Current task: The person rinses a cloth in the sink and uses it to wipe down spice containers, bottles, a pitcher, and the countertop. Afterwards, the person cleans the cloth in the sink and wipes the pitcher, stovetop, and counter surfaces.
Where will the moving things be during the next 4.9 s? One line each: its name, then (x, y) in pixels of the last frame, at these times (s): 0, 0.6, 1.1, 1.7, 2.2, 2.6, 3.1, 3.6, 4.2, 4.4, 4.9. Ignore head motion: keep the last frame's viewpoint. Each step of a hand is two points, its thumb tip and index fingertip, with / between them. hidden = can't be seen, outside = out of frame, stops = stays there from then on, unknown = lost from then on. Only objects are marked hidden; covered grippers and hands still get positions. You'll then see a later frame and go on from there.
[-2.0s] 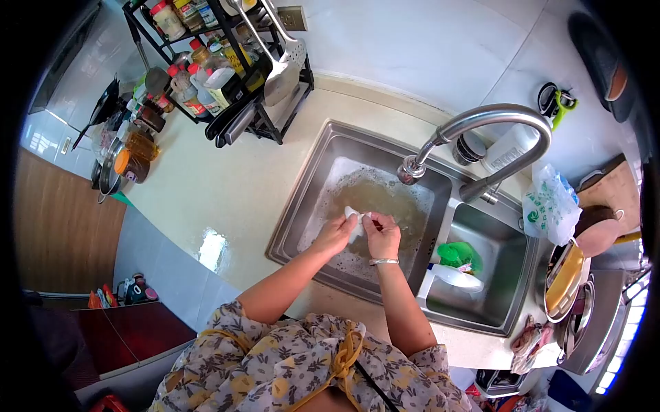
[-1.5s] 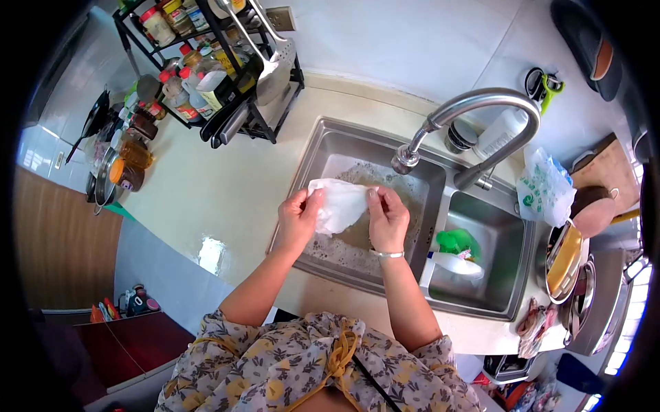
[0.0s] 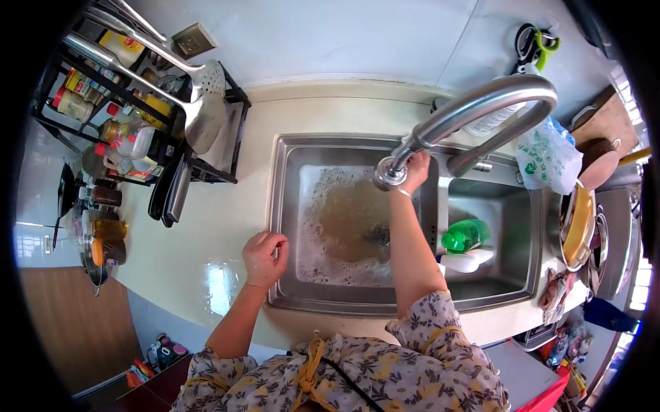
white cloth: (423, 147) (288, 140) (282, 154) (309, 161) (273, 248) (284, 298) hidden hidden (359, 299) (309, 295) (394, 286)
left hand: (284, 243)/(283, 244) (280, 243)/(279, 242) (283, 243)/(281, 243) (277, 240)/(276, 238) (248, 237)/(249, 226) (253, 237)/(254, 230) (260, 233)/(257, 229) (262, 235)/(259, 232) (263, 234)/(261, 233) (264, 235)/(261, 233) (412, 267)/(414, 246)
right hand: (408, 148)/(413, 143) (287, 147)/(285, 138) (290, 168)/(279, 162) (313, 168)/(315, 161) (274, 262)/(273, 257) (291, 307)/(292, 303) (325, 256)/(324, 254) (420, 208)/(422, 204) (365, 314)/(363, 306) (299, 309)/(299, 305) (389, 295)/(390, 283)

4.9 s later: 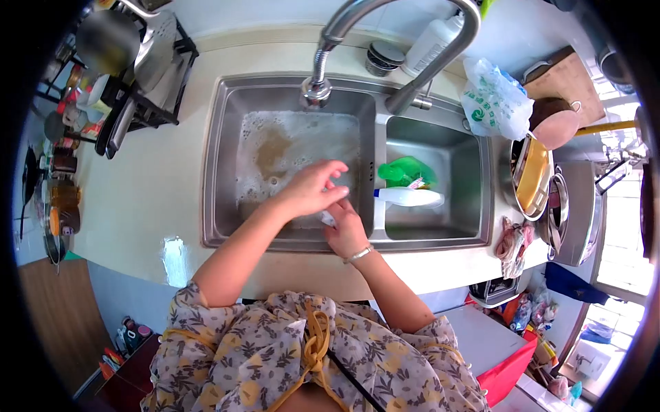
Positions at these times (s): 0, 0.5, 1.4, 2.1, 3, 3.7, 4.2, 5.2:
white cloth: (329, 217) hidden hidden hidden (411, 127) (298, 172) (273, 169) (263, 184)
green dish soap pump bottle: (407, 172) (412, 173) (304, 133) (244, 19) (285, 13) stops
white spray bottle with blue nozzle: (410, 197) (406, 198) (446, 198) (480, 67) (471, 62) stops
left hand: (343, 191)/(346, 170) (386, 182)/(396, 166) (232, 99)/(262, 64) outside outside (260, 170)/(274, 177) (267, 146)/(274, 153) (266, 163)/(269, 162)
right hand: (324, 228)/(324, 213) (411, 206)/(416, 187) (460, 192)/(471, 182) (500, 57)/(501, 56) (430, 108)/(426, 112) (294, 144)/(290, 142) (310, 164)/(313, 158) (310, 193)/(306, 171)

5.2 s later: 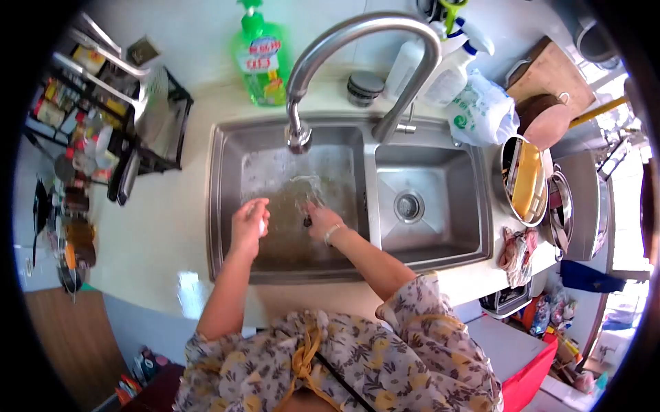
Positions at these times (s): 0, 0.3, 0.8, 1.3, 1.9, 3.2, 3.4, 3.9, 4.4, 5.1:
white cloth: (262, 224) (280, 158) (373, 193) (427, 208) (429, 212) (394, 202) (401, 201) (416, 199) (378, 214) (322, 236)
curved steel faucet spout: (366, 24) (366, 24) (414, 73) (471, 112) (480, 119) (475, 70) stops
steel faucet lever handle: (408, 125) (408, 125) (412, 125) (407, 128) (407, 128) (407, 128) (407, 128) (407, 128) (408, 128) (390, 136)
dark steel wool scrubber: (307, 220) (404, 148) (429, 125) (411, 148) (385, 182) hidden hidden hidden hidden hidden
left hand: (263, 204)/(266, 202) (300, 150)/(284, 119) (391, 202)/(395, 177) (441, 212)/(447, 192) (441, 215)/(442, 197) (386, 182)/(398, 191) (386, 184)/(402, 201) (414, 209)/(418, 203) (394, 185)/(410, 201) (320, 216)/(317, 214)
right hand: (309, 227)/(304, 206) (391, 141)/(396, 137) (417, 121)/(420, 119) (427, 191)/(417, 180) (399, 194)/(392, 188) (411, 191)/(405, 186) (387, 213)/(387, 196) (424, 174)/(414, 182) (417, 121)/(415, 114) (321, 197)/(312, 206)

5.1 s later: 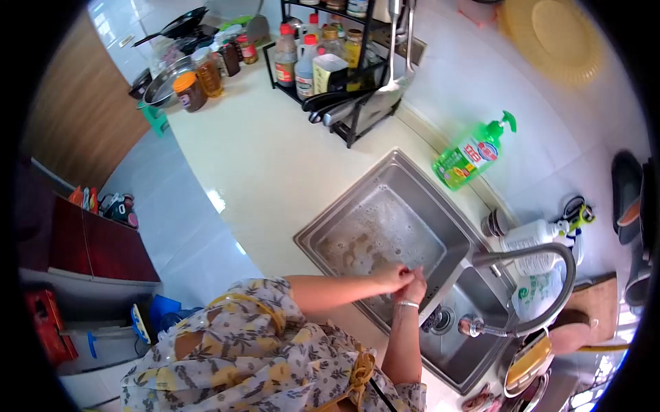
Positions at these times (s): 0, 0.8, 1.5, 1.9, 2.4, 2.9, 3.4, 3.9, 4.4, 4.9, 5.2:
white cloth: (397, 288) (404, 234) (267, 201) (201, 164) (236, 85) (290, 56) (301, 68) (291, 54) (289, 67) (240, 89) (238, 102)
left hand: (412, 276)/(407, 273) (370, 196)/(371, 199) (210, 177)/(208, 172) (172, 143)/(175, 138) (172, 111)/(170, 101) (168, 103)/(167, 93) (163, 86)/(163, 77) (164, 77)/(164, 69) (161, 68)/(161, 58) (225, 10)/outside (263, 4)/outside
right hand: (421, 265)/(411, 265) (430, 258)/(427, 253) (257, 229)/(251, 211) (194, 194)/(193, 178) (226, 100)/(228, 93) (279, 59)/(281, 55) (294, 66)/(299, 67) (287, 57)/(289, 51) (285, 67)/(295, 63) (231, 106)/(239, 95) (233, 118)/(241, 107)

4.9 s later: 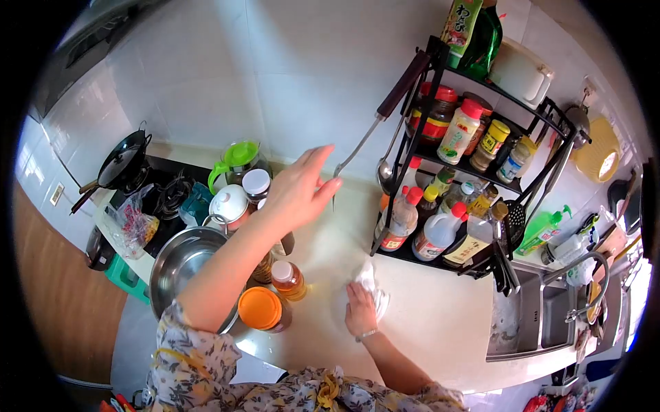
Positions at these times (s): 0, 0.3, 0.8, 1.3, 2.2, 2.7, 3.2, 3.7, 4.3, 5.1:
white cloth: (371, 288) (397, 309) (430, 317) (429, 315) (427, 309) (423, 309) (417, 314) stops
small jar with red lid: (288, 199) (288, 199) (288, 199) (299, 199) (364, 176) (357, 179) stops
dark square bottle with white cap: (277, 228) (277, 228) (277, 228) (277, 228) (277, 228) (277, 228) (274, 225) (322, 181) (341, 170) (326, 167)
left hand: (337, 184)/(329, 152) (370, 156)/(360, 132) (286, 179)/(287, 160) (294, 199)/(301, 182) (365, 187)/(375, 178) (289, 156)/(295, 139) (260, 328)/(231, 300) (267, 335)/(242, 310) (267, 338)/(248, 312) (268, 329)/(247, 305)
right hand: (351, 306)/(349, 287) (378, 322)/(376, 304) (412, 330)/(412, 314) (411, 325)/(412, 309) (410, 317)/(412, 304) (398, 319)/(403, 307) (283, 251)/(295, 217) (313, 204)/(333, 193) (329, 192)/(355, 188) (264, 221)/(280, 197)

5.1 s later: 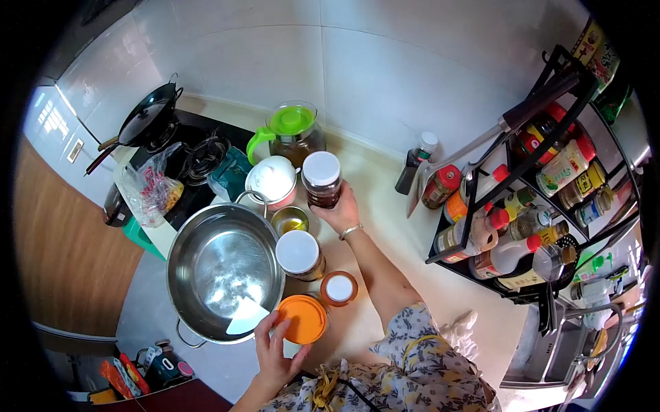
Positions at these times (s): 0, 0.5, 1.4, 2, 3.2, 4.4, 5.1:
dark-filled glass jar with white lid: (322, 179) (393, 233) (436, 204) stops
amber honey bottle with white cap: (339, 288) (339, 288) (339, 288) (341, 293) (404, 183) stops
brown-filled glass jar with white lid: (300, 255) (300, 255) (300, 255) (300, 255) (300, 255) (370, 264) (426, 248)
jar with orange lid: (302, 319) (302, 319) (302, 319) (302, 316) (303, 318) (320, 310) (384, 228)
left hand: (308, 345)/(289, 321) (310, 345)/(291, 324) (308, 346)/(280, 321) (310, 343)/(274, 314) (309, 342)/(275, 310) (331, 336)/(296, 303) (383, 252)/(369, 205)
right hand: (314, 208)/(337, 180) (370, 253)/(402, 233) (408, 217)/(445, 221) (338, 309)/(350, 274) (358, 187)/(375, 175) (354, 286)/(384, 251) (403, 265)/(446, 256)

